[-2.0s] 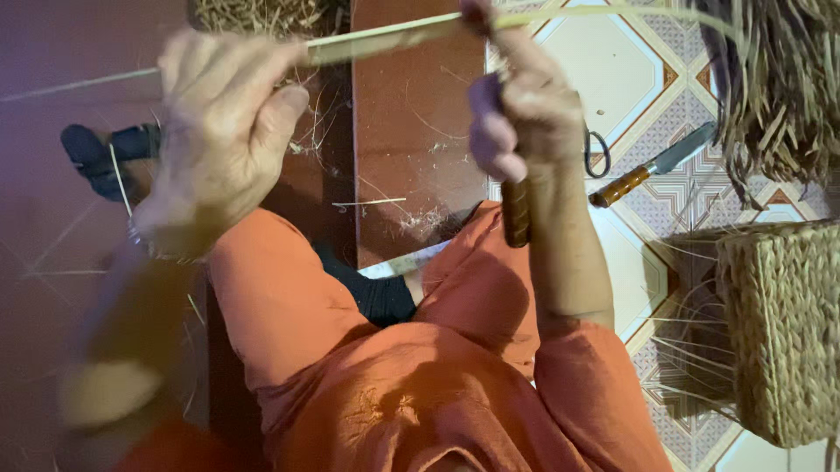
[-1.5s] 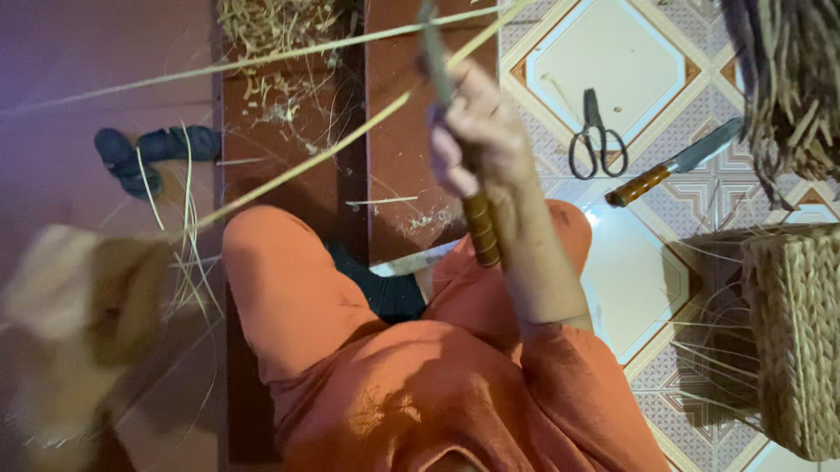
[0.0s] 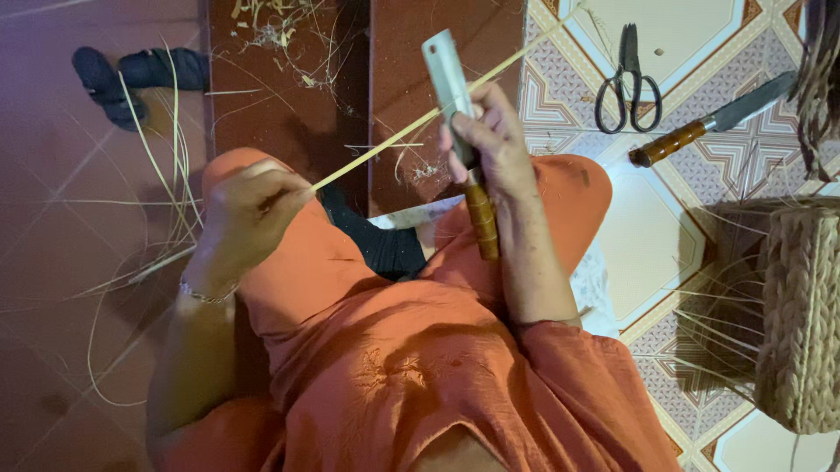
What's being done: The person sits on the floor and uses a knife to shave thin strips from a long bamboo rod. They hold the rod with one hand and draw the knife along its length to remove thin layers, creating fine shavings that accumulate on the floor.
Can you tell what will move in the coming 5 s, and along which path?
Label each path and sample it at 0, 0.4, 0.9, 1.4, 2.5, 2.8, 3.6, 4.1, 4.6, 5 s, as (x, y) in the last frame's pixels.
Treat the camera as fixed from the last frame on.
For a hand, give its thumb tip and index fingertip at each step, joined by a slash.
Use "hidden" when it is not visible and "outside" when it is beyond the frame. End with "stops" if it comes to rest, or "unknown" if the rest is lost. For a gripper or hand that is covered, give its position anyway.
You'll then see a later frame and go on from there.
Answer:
cleaver knife with wooden handle: (465, 147) (502, 127) (438, 164) (492, 122) (462, 145) (472, 151) (429, 169) (439, 158) (494, 124) (447, 166)
thin bamboo strip: (374, 151) (379, 138) (389, 149) (389, 131) (394, 130) (389, 134) (373, 133) (365, 149) (341, 147) (345, 146)
left hand: (308, 193)/(305, 190) (270, 195)/(268, 191) (362, 165)/(363, 167) (332, 165)/(330, 163) (387, 135)/(388, 131) (387, 137)/(387, 133) (366, 140)/(371, 128) (350, 160)/(351, 152) (303, 163)/(306, 159) (322, 159)/(325, 154)
right hand: (454, 119)/(458, 104) (498, 89)/(504, 75) (428, 137)/(432, 127) (489, 91)/(499, 76) (452, 114)/(450, 93) (464, 114)/(471, 81) (417, 146)/(410, 109) (426, 129)/(426, 110) (487, 85)/(493, 67) (434, 138)/(429, 100)

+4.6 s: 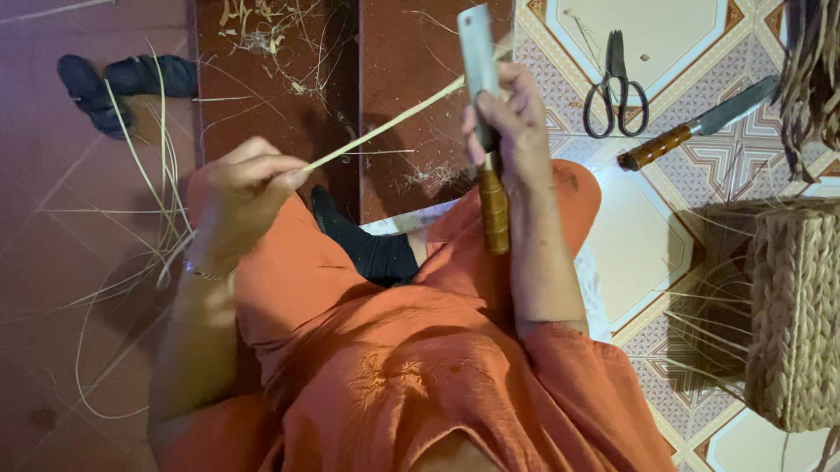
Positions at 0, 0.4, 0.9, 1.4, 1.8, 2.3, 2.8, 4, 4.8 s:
cleaver knife with wooden handle: (487, 131) (441, 172) (408, 192) (412, 188) (439, 167) (505, 129) (439, 181) (449, 181) (470, 177)
thin bamboo strip: (335, 155) (339, 154) (360, 166) (357, 162) (357, 166) (337, 171) (360, 139) (346, 163) (363, 149)
left hand: (297, 171)/(300, 167) (316, 167)/(319, 162) (360, 169)/(361, 161) (348, 168)/(350, 158) (335, 177)/(340, 172) (311, 183)/(315, 180) (355, 147)/(357, 135) (331, 172)/(341, 154) (349, 153)/(352, 112)
right hand: (480, 92)/(486, 75) (428, 145)/(423, 108) (394, 173)/(387, 150) (398, 165)/(399, 144) (426, 141)/(430, 119) (500, 94)/(510, 84) (435, 161)/(425, 109) (431, 157)/(440, 85) (459, 144)/(467, 94)

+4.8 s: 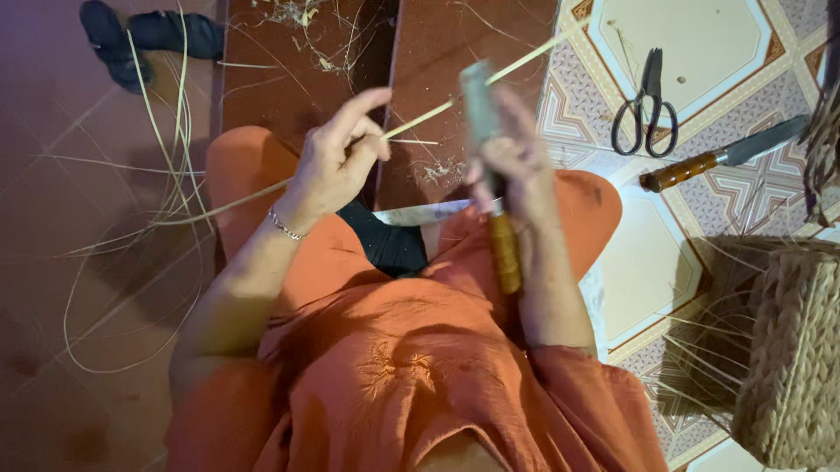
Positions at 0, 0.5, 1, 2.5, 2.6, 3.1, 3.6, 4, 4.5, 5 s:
cleaver knife with wooden handle: (493, 177) (610, 133) (423, 199) (504, 144) (522, 136) (455, 170) (535, 112) (409, 193) (462, 159) (491, 137)
thin bamboo strip: (391, 134) (429, 122) (434, 132) (427, 133) (427, 133) (457, 111) (403, 120) (436, 128) (416, 136) (411, 133)
left hand: (376, 136)/(386, 94) (328, 155)/(340, 160) (377, 159)/(387, 158) (316, 179)/(328, 189) (309, 179)/(323, 190) (384, 148)/(396, 145) (328, 176)/(338, 171) (363, 170)/(368, 168) (338, 182)/(350, 177) (311, 189)/(322, 190)
right hand: (489, 142)/(502, 92) (627, 77)/(649, 28) (409, 176)/(400, 137) (504, 116)/(502, 109) (526, 104)/(527, 100) (449, 148)/(445, 109) (532, 77)/(535, 22) (396, 172)/(390, 148) (454, 132)/(459, 122) (491, 106)/(494, 100)

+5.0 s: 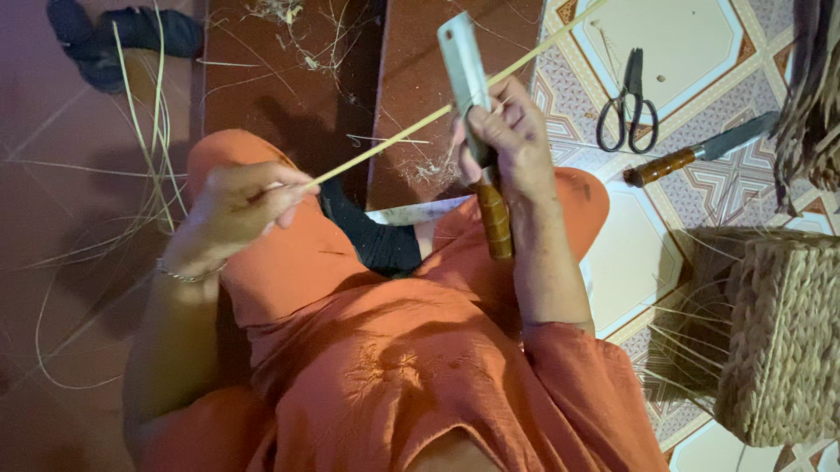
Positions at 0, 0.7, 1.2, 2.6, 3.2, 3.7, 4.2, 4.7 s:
cleaver knife with wooden handle: (479, 138) (444, 172) (600, 84) (439, 162) (448, 143) (430, 165) (487, 127) (432, 179)
thin bamboo strip: (400, 135) (368, 117) (399, 104) (389, 142) (381, 140) (388, 143) (382, 137) (381, 142)
left hand: (299, 193)/(311, 193) (314, 160)/(324, 152) (279, 186)/(299, 184) (313, 197)/(323, 200) (281, 202)/(293, 196) (333, 190)/(342, 185) (277, 207)/(290, 206) (361, 155)/(371, 143)
right hand: (479, 108)/(482, 101) (432, 153)/(429, 107) (620, 21)/outside (429, 132)/(431, 115) (439, 114)/(444, 97) (419, 136)/(422, 117) (492, 90)/(494, 74) (418, 158)/(415, 109)

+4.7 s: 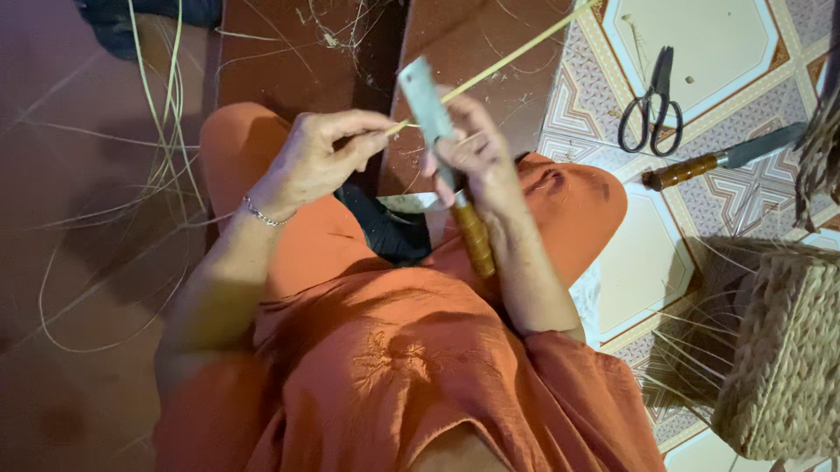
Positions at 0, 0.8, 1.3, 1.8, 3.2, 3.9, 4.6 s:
cleaver knife with wooden handle: (450, 168) (439, 183) (427, 192) (450, 177) (474, 146) (430, 169) (464, 147)
thin bamboo strip: (400, 126) (441, 119) (433, 133) (412, 143) (406, 133) (383, 140) (403, 132)
left hand: (379, 138)/(390, 126) (376, 153)/(384, 154) (386, 161)/(392, 159) (376, 168)/(385, 165) (320, 187)/(333, 188) (311, 168)/(319, 157) (314, 183)/(321, 186)
right hand: (438, 144)/(438, 93) (427, 159)/(424, 127) (414, 168)/(412, 148) (442, 149)/(442, 129) (471, 113)/(477, 98) (418, 144)/(420, 118) (460, 113)/(466, 102)

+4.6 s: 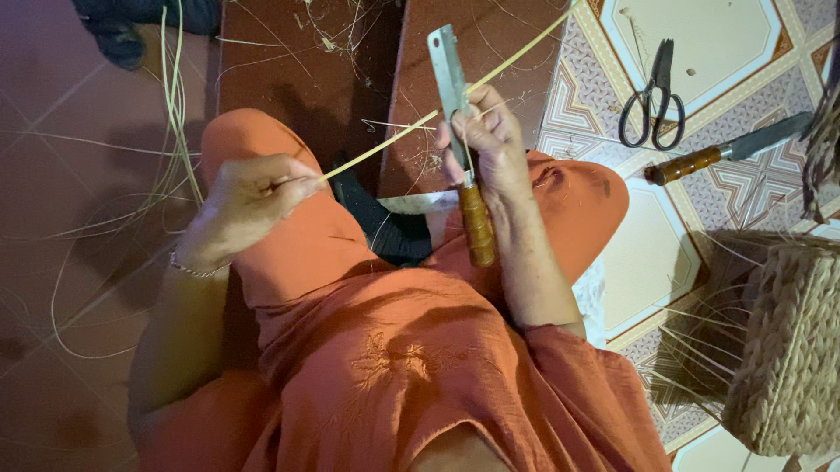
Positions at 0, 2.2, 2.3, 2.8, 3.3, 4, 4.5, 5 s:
cleaver knife with wooden handle: (462, 147) (529, 126) (540, 99) (510, 61) (522, 50) (572, 34) (527, 46) (579, 37)
thin bamboo strip: (400, 134) hidden outside outside outside outside (468, 5) outside
right hand: (457, 113)/(463, 102) (543, 78)/(534, 8) (558, 57)/outside (513, 21)/outside (526, 18)/outside (574, 10)/outside (531, 19)/outside (585, 14)/outside

